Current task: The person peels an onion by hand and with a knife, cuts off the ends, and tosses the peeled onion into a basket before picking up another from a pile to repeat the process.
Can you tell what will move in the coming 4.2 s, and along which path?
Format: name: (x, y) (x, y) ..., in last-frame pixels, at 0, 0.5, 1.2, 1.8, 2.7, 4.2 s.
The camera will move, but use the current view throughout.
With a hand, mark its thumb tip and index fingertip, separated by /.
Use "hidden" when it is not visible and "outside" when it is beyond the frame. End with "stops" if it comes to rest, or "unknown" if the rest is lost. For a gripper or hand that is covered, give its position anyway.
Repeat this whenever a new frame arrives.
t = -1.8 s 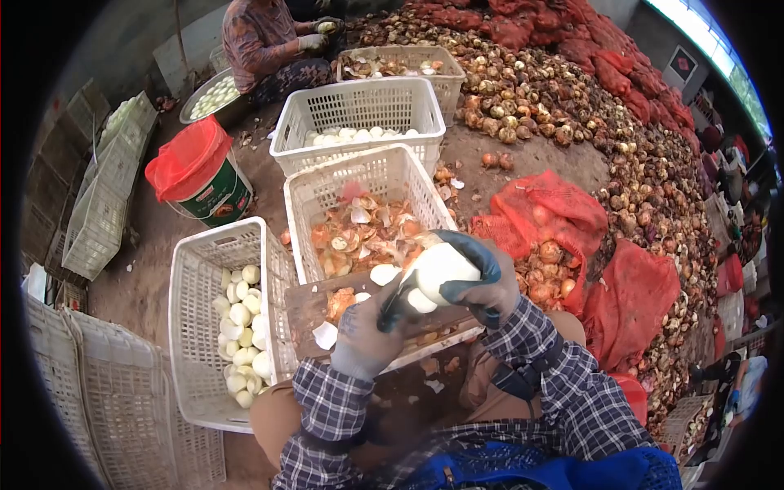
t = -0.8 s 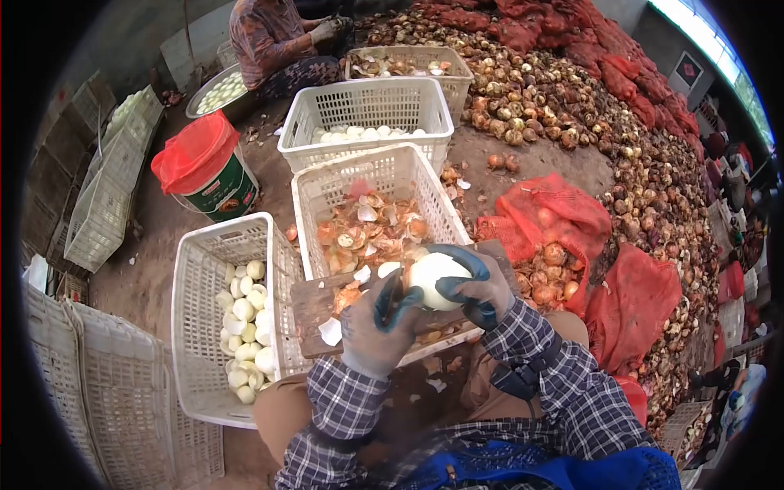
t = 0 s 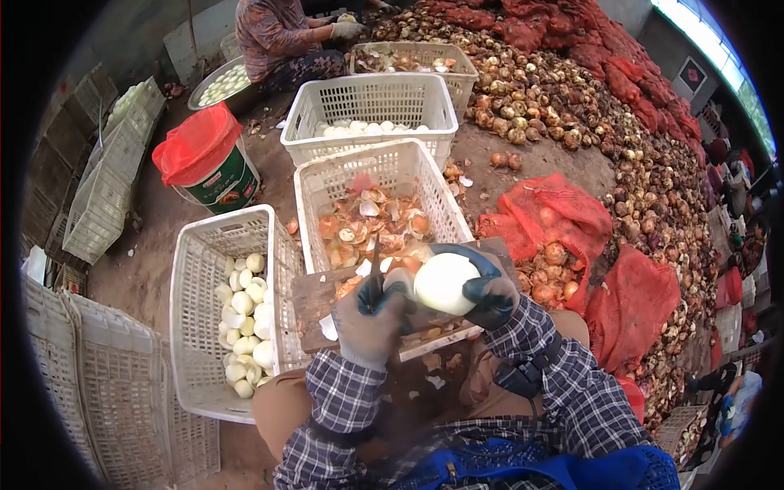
knife with a wooden handle: (375, 288) (413, 314) (402, 313) (397, 309) (352, 288) (398, 296)
large peeled white onion: (447, 283) (458, 288) (457, 285) (447, 289) (417, 290) (457, 277)
left hand: (402, 296)/(401, 289) (399, 331)/(396, 284) (394, 329)/(389, 292) (401, 319)/(394, 305) (379, 274)/(383, 267) (416, 316)/(423, 306)
right hand: (470, 290)/(430, 252) (473, 306)/(429, 245) (477, 303)/(428, 245) (452, 326)/(427, 245) (423, 312)/(421, 248) (474, 277)/(436, 247)

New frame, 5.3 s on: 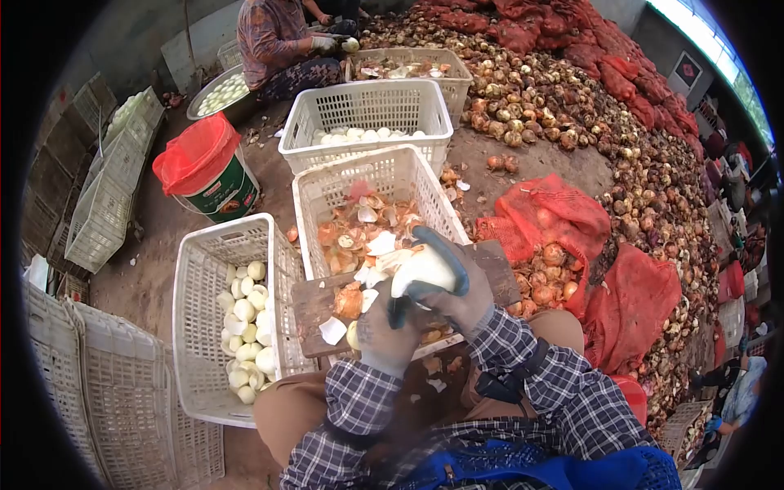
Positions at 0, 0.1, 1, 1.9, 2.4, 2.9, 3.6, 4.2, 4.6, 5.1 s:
knife with a wooden handle: (394, 312) (379, 297) (374, 313) (389, 285) (386, 295) (391, 285) (393, 265) (430, 312) (432, 312) (440, 309)
large peeled white onion: (428, 277) (430, 277) (664, 337) hidden hidden hidden hidden hidden hidden hidden
onion with golden-brown skin: hidden hidden hidden hidden hidden hidden (493, 265) (452, 277) (455, 280) (458, 280)
left hand: (407, 306)/(398, 277) (398, 299)/(389, 280) (391, 272)/(396, 270) (417, 280)/(401, 256) (398, 286)/(393, 272) (404, 282)/(396, 273) (408, 277)/(399, 257) (435, 312)/(425, 293) (439, 313)/(429, 298) (446, 317)/(434, 303)
right hand: (419, 299)/(424, 234) (422, 305)/(425, 232) (686, 341)/(678, 320) (625, 255)/(620, 251) (531, 310)/(530, 308) (505, 304)/(510, 304) (498, 281)/(484, 254) (451, 292)/(444, 258) (458, 292)/(453, 261) (465, 293)/(458, 262)

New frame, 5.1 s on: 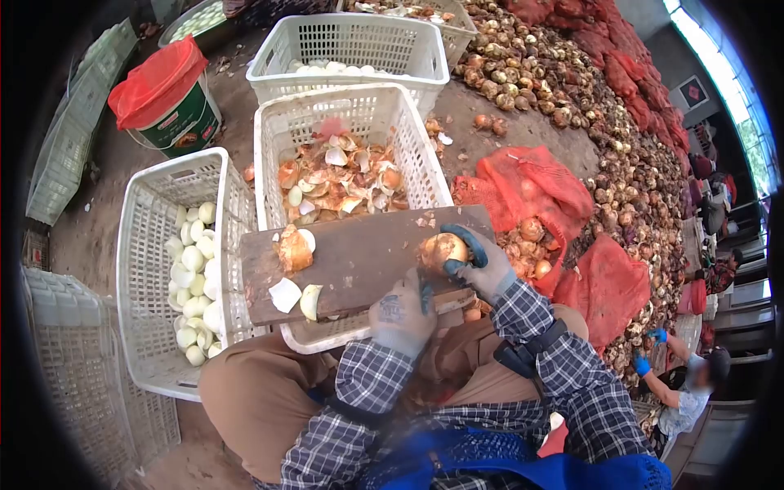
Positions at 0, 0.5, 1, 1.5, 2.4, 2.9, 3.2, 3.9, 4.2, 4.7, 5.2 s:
knife with a wooden handle: (421, 285) (428, 287) (431, 282) (425, 287) (385, 293) (398, 275) (390, 277) (420, 284) (417, 285) (417, 286) (407, 306)
onion with golden-brown skin: (445, 252) (451, 257) (448, 258) (447, 257) (440, 263) (422, 266) (430, 258) (436, 257) (436, 257) (438, 257) (449, 256)
left hand: (428, 296)/(413, 278) (431, 312)/(414, 285) (435, 312)/(416, 285) (427, 307)/(412, 288) (389, 303)/(371, 293) (407, 287)/(395, 281) (400, 289)/(389, 280) (422, 310)/(408, 295) (417, 311)/(403, 295) (418, 310)/(404, 292) (414, 322)/(396, 307)
right hand: (452, 269)/(448, 230) (456, 279)/(456, 236) (455, 278)/(460, 235) (452, 276)/(457, 231) (440, 259)/(437, 238) (420, 277)/(417, 235) (427, 275)/(431, 227) (436, 276)/(442, 229) (435, 276)/(443, 229) (434, 278)/(445, 229) (451, 267)/(452, 228)

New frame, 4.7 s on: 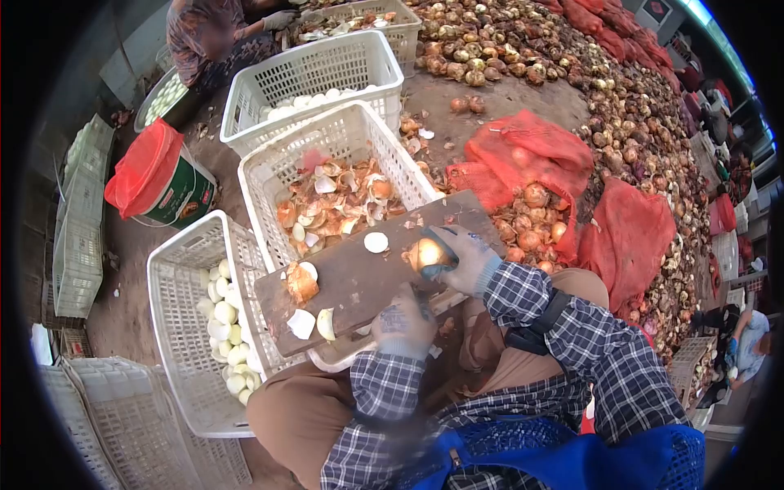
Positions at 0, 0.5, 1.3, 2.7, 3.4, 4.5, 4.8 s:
knife with a wooden handle: (418, 287) (415, 307) (388, 261) (405, 298) (373, 261) (395, 267) (379, 270)
onion with golden-brown skin: (429, 255) (439, 250) (446, 213) (450, 198) (434, 214) stops
left hand: (424, 309)/(408, 295) (425, 320)/(405, 310) (402, 289)/(404, 258) (415, 312)/(409, 274) (369, 272)/(351, 232) (381, 288)/(370, 242) (386, 290)/(376, 243)
right hand: (430, 275)/(429, 226) (443, 261)/(435, 223) (461, 232)/(420, 180) (463, 208)/(434, 168) (449, 203)/(419, 197) (429, 225)/(417, 200) (422, 249)/(421, 190)

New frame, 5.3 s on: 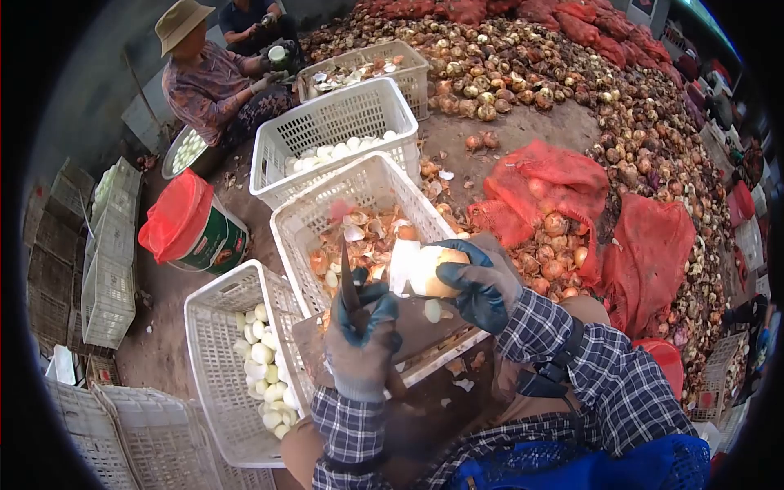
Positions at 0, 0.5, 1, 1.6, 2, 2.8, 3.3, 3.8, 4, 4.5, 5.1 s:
knife with a wooden handle: (350, 298) (337, 310) (422, 315) (391, 319) (382, 323) (383, 329) (372, 322) (403, 323) (403, 322) (396, 346) (371, 325)
onion with golden-brown skin: (439, 272) (411, 307) (435, 268) (435, 270) (436, 286) (426, 296) (430, 285) (431, 274) (430, 275) (409, 302) (406, 301)
left hand: (384, 306)/(368, 280) (372, 304)/(364, 287) (406, 334)/(399, 297) (398, 330)/(386, 289) (397, 337)/(400, 317) (398, 343)/(397, 322) (393, 326)/(388, 310) (415, 339)/(392, 300) (407, 332)/(392, 305) (384, 319)/(401, 311) (386, 310)/(375, 301)
right hand: (445, 273)/(428, 252) (418, 309)/(397, 275) (455, 254)/(421, 246) (440, 291)/(426, 239) (449, 275)/(414, 263) (436, 313)/(407, 265) (444, 272)/(414, 255) (448, 271)/(422, 241) (449, 277)/(422, 240) (418, 309)/(402, 265) (416, 309)/(403, 275)

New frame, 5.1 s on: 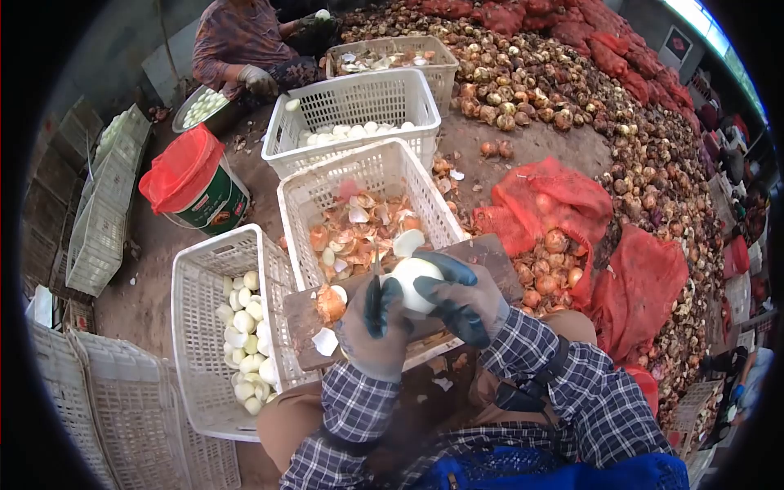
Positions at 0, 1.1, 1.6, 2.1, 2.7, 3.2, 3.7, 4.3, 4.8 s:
knife with a wooden handle: (376, 304) (361, 288) (410, 301) (410, 307) (399, 336) (371, 297) (370, 315) (403, 304) (366, 296)
onion with golden-brown skin: (415, 285) (437, 282) (448, 267) (444, 281) (424, 294) (425, 295) (436, 279) (441, 269) (449, 262)
left hand: (395, 291)/(383, 281) (385, 289)/(376, 278) (414, 321)/(396, 280) (413, 323)/(405, 284) (396, 298)/(405, 287) (391, 288)/(394, 286) (380, 289)/(378, 282) (409, 319)/(407, 300) (386, 309)/(389, 304)
right hand: (426, 293)/(414, 259) (449, 265)/(422, 248) (466, 254)/(440, 236) (442, 295)/(436, 243) (416, 328)/(410, 250) (424, 322)/(419, 259) (443, 285)/(432, 251) (431, 298)/(440, 232) (447, 280)/(443, 223)

